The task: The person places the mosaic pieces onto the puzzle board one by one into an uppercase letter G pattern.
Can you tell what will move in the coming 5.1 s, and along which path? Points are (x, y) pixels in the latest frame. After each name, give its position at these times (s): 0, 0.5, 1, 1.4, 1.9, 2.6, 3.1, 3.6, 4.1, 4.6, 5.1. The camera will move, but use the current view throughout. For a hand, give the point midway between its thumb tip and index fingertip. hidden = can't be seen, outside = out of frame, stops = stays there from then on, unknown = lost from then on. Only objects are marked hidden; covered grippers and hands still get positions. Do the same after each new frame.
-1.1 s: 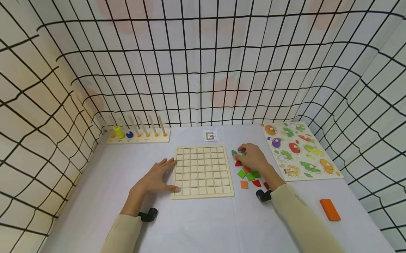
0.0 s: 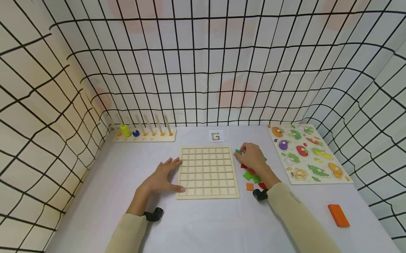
dark green quarter-circle tile: (239, 152) (233, 150) (214, 153) (202, 154) (192, 155) stops
right hand: (240, 153) (235, 151) (216, 153) (204, 154) (195, 156) (196, 156) (197, 157) (226, 156) (250, 158) stops

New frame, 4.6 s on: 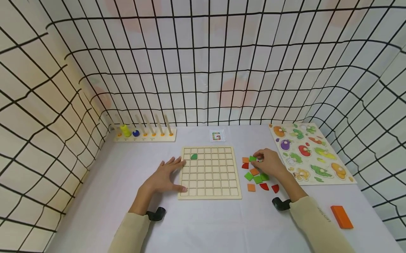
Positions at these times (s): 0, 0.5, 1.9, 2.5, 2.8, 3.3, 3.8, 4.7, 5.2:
light green square tile: (252, 159) (251, 158) (208, 154) (200, 155) stops
right hand: (254, 159) (254, 159) (211, 155) (203, 156) (203, 156) (204, 156) (215, 155) (244, 158) (250, 160)

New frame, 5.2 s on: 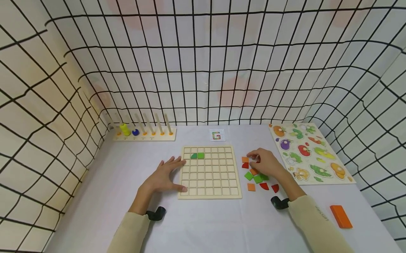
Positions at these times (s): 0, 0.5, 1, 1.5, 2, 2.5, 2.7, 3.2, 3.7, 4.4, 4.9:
orange square tile: (245, 160) (245, 159) (244, 156) (234, 154) (217, 153) (211, 155) stops
right hand: (251, 160) (249, 160) (247, 157) (237, 154) (221, 152) (215, 154) (214, 155) (213, 155) (223, 154) (264, 154) (269, 158)

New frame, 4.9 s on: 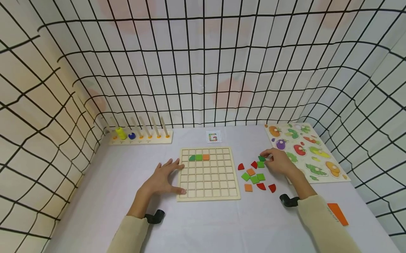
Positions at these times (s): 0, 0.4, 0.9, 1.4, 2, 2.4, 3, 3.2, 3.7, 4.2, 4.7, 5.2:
dark green quarter-circle tile: (261, 158) (261, 158) (258, 156) (246, 154) (225, 154) (215, 156) stops
right hand: (265, 159) (263, 159) (260, 156) (247, 155) (227, 155) (217, 157) (214, 157) (214, 157) (222, 155) (247, 155) (261, 162) (261, 163)

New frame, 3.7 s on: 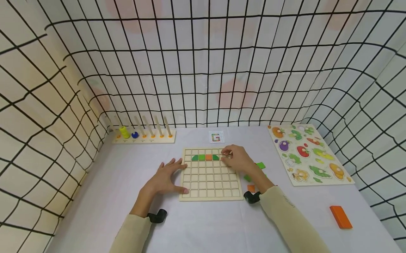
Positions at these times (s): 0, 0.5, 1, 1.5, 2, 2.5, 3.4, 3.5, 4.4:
light green square tile: (261, 165) (261, 165) (261, 165) (261, 164) (253, 159) (236, 157) (205, 160) (202, 160) (194, 164)
right hand: (224, 156) (250, 156) (264, 163) (264, 164) (256, 160) (240, 159) (209, 161) (206, 162) (198, 164)

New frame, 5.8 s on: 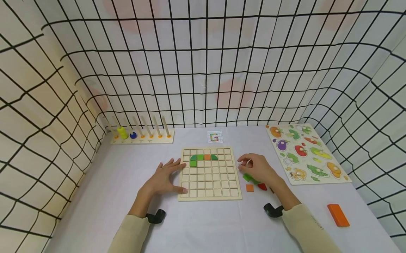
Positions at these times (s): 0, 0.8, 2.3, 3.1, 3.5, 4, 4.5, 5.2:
orange square tile: hidden (251, 171) (216, 165) (195, 169) stops
right hand: (241, 165) (254, 172) (220, 167) (199, 170) (196, 170) (197, 170) (211, 166) (241, 171)

